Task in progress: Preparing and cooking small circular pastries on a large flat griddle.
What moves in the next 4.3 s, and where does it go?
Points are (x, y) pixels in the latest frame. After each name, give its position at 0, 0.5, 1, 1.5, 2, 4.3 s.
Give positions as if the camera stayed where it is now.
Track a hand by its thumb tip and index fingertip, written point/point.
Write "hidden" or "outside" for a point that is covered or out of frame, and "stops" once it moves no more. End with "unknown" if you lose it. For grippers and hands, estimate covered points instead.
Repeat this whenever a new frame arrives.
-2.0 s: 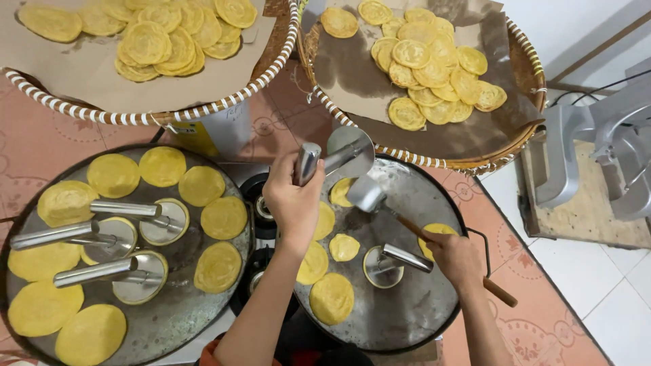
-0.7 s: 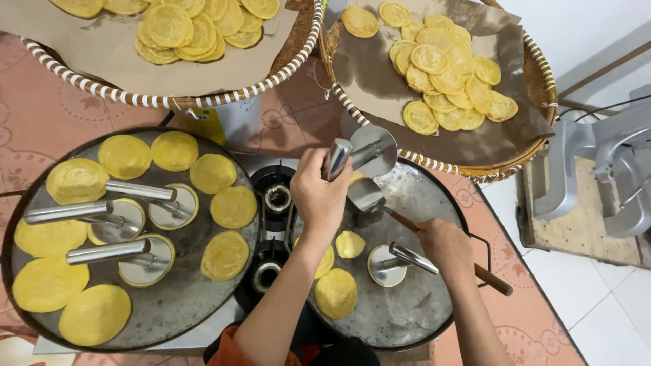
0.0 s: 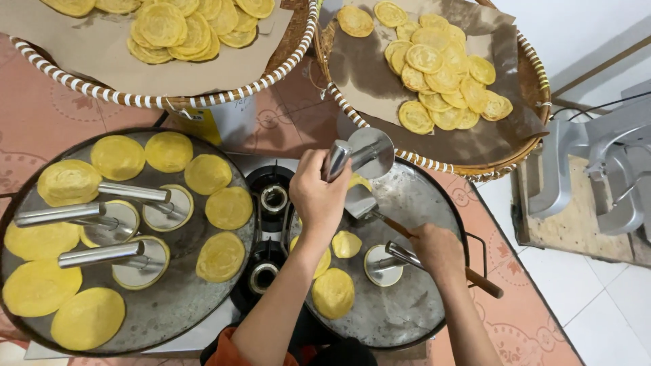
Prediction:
metal spatula with wooden handle: (405, 232) (405, 224) (401, 225) (400, 221) (445, 264) hidden
round steel press with handle: (358, 157) (358, 158) (360, 159) (363, 159) (359, 166) (400, 202)
left hand: (349, 160)/(334, 163) (348, 162)/(334, 164) (351, 163)/(336, 165) (352, 165)/(337, 166) (347, 168)/(332, 169) (395, 206)/(396, 199)
right hand: (416, 237)/(412, 231) (414, 229)/(410, 221) (410, 233)/(407, 225) (409, 232)/(407, 222) (494, 316)/(469, 284) unknown

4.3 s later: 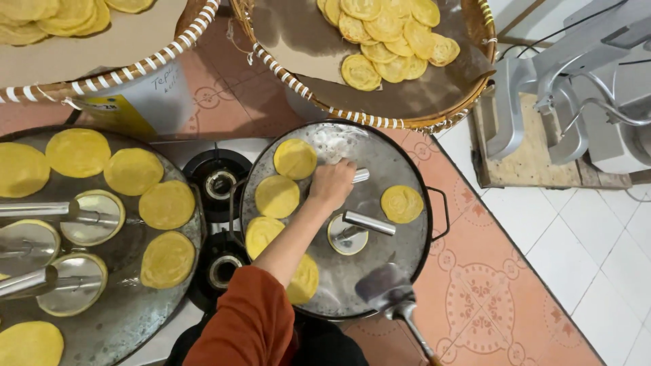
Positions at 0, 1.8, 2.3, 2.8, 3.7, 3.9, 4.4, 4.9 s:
metal spatula with wooden handle: hidden hidden hidden hidden (416, 295) (409, 297) (417, 305) (417, 317)
round steel press with handle: (352, 177) (352, 185) (351, 187) (351, 193) stops
round steel press with handle: (354, 231) (354, 231) (354, 231) (355, 233) (356, 235) (354, 234) (322, 210) (294, 208)
flat round yellow pastry: hidden hidden hidden hidden hidden hidden (341, 252) (363, 270)
left hand: (349, 181)/(349, 173) (359, 169)/(359, 169) (358, 173)/(360, 169) (368, 234)/(370, 221) (362, 231)/(361, 219) (360, 227)/(358, 215) (314, 210)/(303, 200) (281, 207)/(263, 211)

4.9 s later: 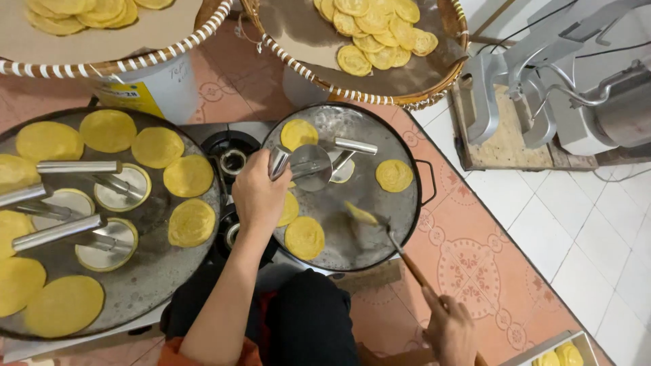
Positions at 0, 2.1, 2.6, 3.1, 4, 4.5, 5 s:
metal spatula with wooden handle: (412, 268) hidden hidden (306, 264) (251, 234) (247, 235) (244, 250)
round steel press with handle: (298, 167) (343, 193) stops
round steel press with handle: (90, 240) (90, 240) (90, 240) (90, 240) (120, 243) (113, 252) (96, 243)
flat round yellow pastry: (361, 213) (344, 244) stops
left hand: (288, 163)/(273, 167) (355, 145)/(355, 144) (375, 137)/(373, 101) (153, 219)/(132, 197) (132, 225)/(134, 211) (126, 226)/(132, 215) (114, 228)/(111, 213)

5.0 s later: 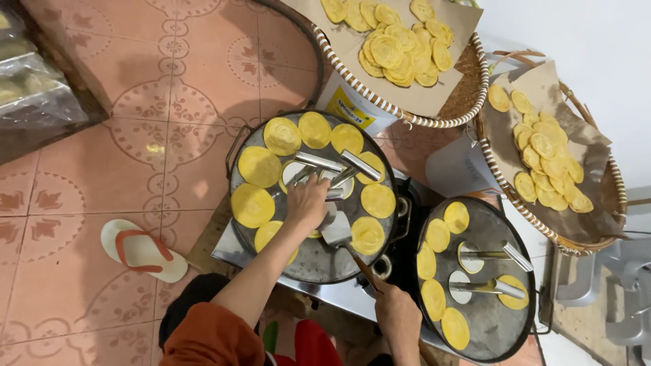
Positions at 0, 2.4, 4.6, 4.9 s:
metal spatula with wooden handle: (366, 270) outside outside hidden
round steel press with handle: (328, 203) hidden (316, 188) (316, 188)
left hand: (319, 197)/(326, 187) outside outside outside
right hand: (382, 294)/(375, 276) outside unknown

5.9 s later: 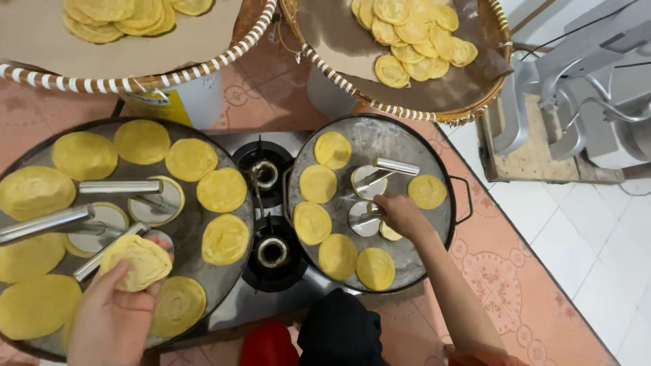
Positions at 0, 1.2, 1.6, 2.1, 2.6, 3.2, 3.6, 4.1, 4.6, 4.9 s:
round steel press with handle: (371, 216) (369, 217) (369, 214) (370, 210) (389, 204) stops
round steel press with handle: (117, 249) (117, 249) (117, 249) (117, 249) (117, 249) (117, 249) (136, 276) (173, 257) (157, 269) (162, 263)
thick spiral dough round: (135, 262) (181, 240) (178, 244) (174, 248) (163, 254) (195, 252) (171, 271) hidden hidden hidden
left hand: (123, 263)/(138, 239) (173, 239)/(182, 225) (171, 244)/(179, 228) (166, 248)/(175, 233) (165, 264)/(167, 237) outside/(1, 288) outside outside outside/(9, 290) outside/(15, 289)
right hand: (380, 214)/(380, 205) (382, 210)/(384, 199) (379, 206)/(387, 192) (380, 201)/(389, 186) (303, 226)/(299, 206) (208, 247)/(200, 233) (168, 257)/(146, 251) (198, 237)/(181, 229) (178, 251)/(162, 240) (174, 244)/(164, 233)

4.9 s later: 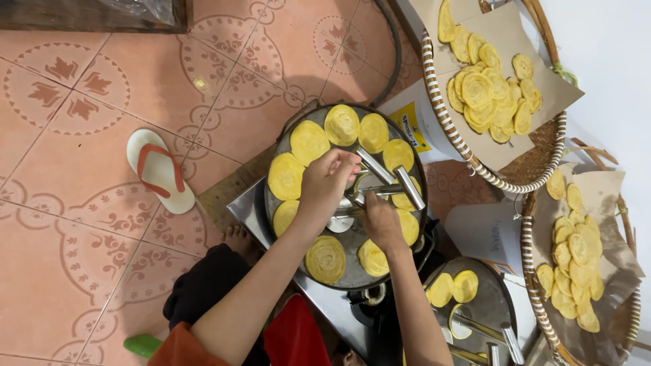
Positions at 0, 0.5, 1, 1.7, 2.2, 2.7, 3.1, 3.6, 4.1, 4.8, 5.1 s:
metal spatula with wooden handle: hidden hidden hidden hidden hidden hidden (458, 312) (442, 312) (438, 343) (454, 330) (457, 330)
round steel press with handle: (347, 212) (346, 210) (348, 212) (386, 206) stops
flat round yellow pastry: (465, 286) (465, 286) (465, 286) (465, 286) (465, 286) (465, 286) (480, 283) (477, 274) (482, 282) (483, 288) (471, 278)
left hand: (354, 158)/(359, 162) (356, 162)/(360, 164) (359, 165)/(365, 168) (397, 200)/(408, 180) (377, 240)/(376, 224) (406, 280)/(407, 265) (422, 256)/(430, 237) (404, 242)/(416, 224) (402, 255)/(415, 236) (395, 259)/(410, 240) (392, 261)/(406, 240)

